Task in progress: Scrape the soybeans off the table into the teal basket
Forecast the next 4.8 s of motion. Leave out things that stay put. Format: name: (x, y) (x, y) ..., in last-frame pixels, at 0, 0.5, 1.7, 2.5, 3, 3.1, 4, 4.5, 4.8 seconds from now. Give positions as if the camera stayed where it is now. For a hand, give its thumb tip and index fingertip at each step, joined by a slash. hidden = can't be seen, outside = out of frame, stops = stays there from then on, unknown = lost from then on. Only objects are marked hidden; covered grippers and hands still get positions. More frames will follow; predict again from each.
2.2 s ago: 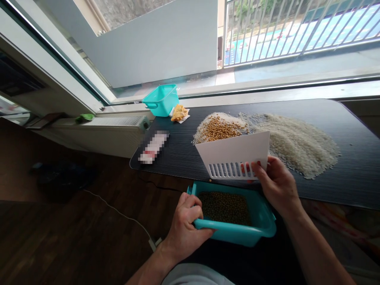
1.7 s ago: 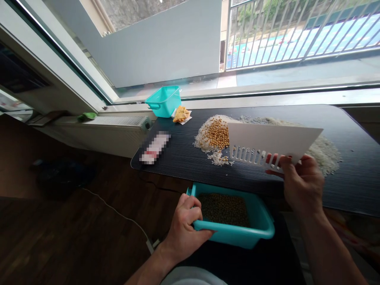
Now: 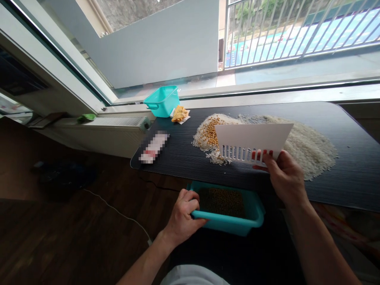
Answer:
white slotted plastic scraper: (252, 143) (255, 140) (251, 143) (243, 143) (245, 146) (246, 146) (240, 146) (237, 145) (235, 146)
left hand: (200, 212)/(197, 217) (202, 217)/(204, 221) (210, 218)/(198, 224) stops
right hand: (263, 152)/(260, 153) (262, 151)/(261, 151) (261, 151)/(260, 153) (254, 154)/(254, 153) (257, 154)/(257, 154) (258, 154)/(258, 154) (255, 157)/(252, 156) (252, 155)/(249, 154) (250, 155)/(249, 154)

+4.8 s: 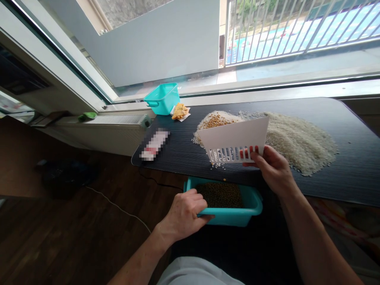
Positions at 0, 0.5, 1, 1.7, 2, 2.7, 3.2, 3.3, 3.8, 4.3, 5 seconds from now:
white slotted plastic scraper: (234, 142) (233, 143) (230, 144) (259, 162) (239, 158) (271, 136) (261, 126) (256, 128) (248, 135) (246, 141) (237, 131)
teal basket with soybeans: (223, 202) (222, 202) (224, 202) (222, 201) (222, 201) (221, 201) (221, 200) (221, 201) (221, 200) (222, 201) (234, 207)
right hand: (248, 151)/(247, 150) (249, 152)/(246, 151) (245, 154)/(243, 152) (275, 176)/(271, 173) (254, 171)/(251, 169) (279, 144)/(278, 146) (260, 135)/(261, 137) (254, 139)/(257, 141) (252, 147)/(252, 150) (252, 153)/(249, 154) (247, 142)/(246, 145)

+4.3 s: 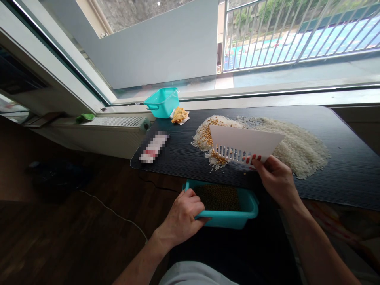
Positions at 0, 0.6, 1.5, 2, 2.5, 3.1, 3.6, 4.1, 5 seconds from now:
white slotted plastic scraper: (245, 145) (236, 136) hidden hidden (243, 146) (282, 167) (309, 167) (342, 167) hidden
teal basket with soybeans: (221, 205) (233, 211) (231, 210) (231, 210) (236, 212) (249, 217) stops
left hand: (206, 212)/(197, 220) (214, 214)/(203, 220) (213, 208)/(197, 210) (211, 207)/(196, 207) (217, 209)/(199, 207) (227, 213)/(208, 210) (230, 213)/(210, 210) stops
right hand: (251, 157)/(247, 158) (245, 146)/(245, 149) unknown

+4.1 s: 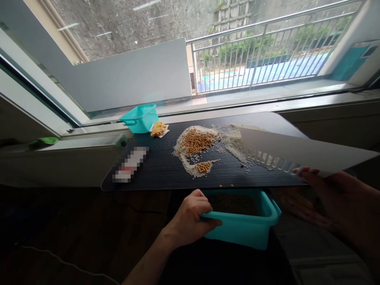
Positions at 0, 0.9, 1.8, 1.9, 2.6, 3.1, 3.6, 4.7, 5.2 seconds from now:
white slotted plastic scraper: (294, 153) hidden (255, 160) (251, 156) (232, 154) (236, 155) (239, 156) (231, 157) (231, 158)
teal basket with soybeans: (239, 218) (238, 219) (222, 220) (221, 220) (216, 217) stops
left hand: (220, 220)/(200, 222) (220, 220)/(199, 223) (206, 225)/(185, 230) (204, 224)/(184, 230) (199, 224)/(181, 229) (201, 223)/(182, 228) (201, 222)/(183, 229) (202, 223)/(185, 231) (202, 222)/(185, 231)

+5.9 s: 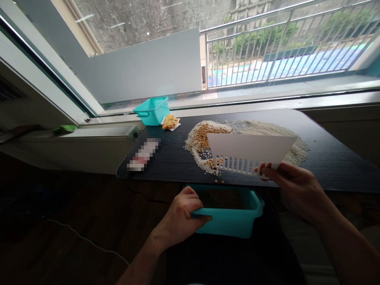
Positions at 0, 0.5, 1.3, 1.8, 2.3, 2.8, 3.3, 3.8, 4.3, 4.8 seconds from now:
white slotted plastic scraper: (249, 153) (247, 155) (253, 165) (255, 150) (245, 151) (252, 151) (250, 154) (249, 155) (247, 157) (241, 162)
right hand: (261, 167)/(257, 168) (260, 171)/(257, 170) (268, 182)/(263, 180) (264, 165)/(262, 166) (255, 164)/(255, 164) (261, 165)/(260, 165) (261, 168)/(259, 169) (261, 170)/(259, 170) (261, 171)/(257, 172) (261, 174)/(254, 172)

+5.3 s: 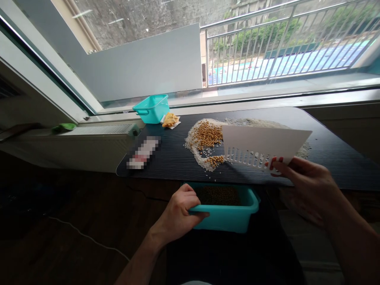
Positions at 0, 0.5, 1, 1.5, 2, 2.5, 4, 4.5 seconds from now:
white slotted plastic scraper: (263, 146) (256, 146) (256, 146) (256, 148) (253, 148) (252, 155) (257, 153) (248, 160)
right hand: (267, 160)/(269, 162) (265, 160)/(263, 160) (263, 161)/(263, 163) (263, 162)/(265, 165) (262, 161)/(262, 163) (266, 167)/(262, 168) (265, 166)/(265, 167) (262, 175)/(258, 172)

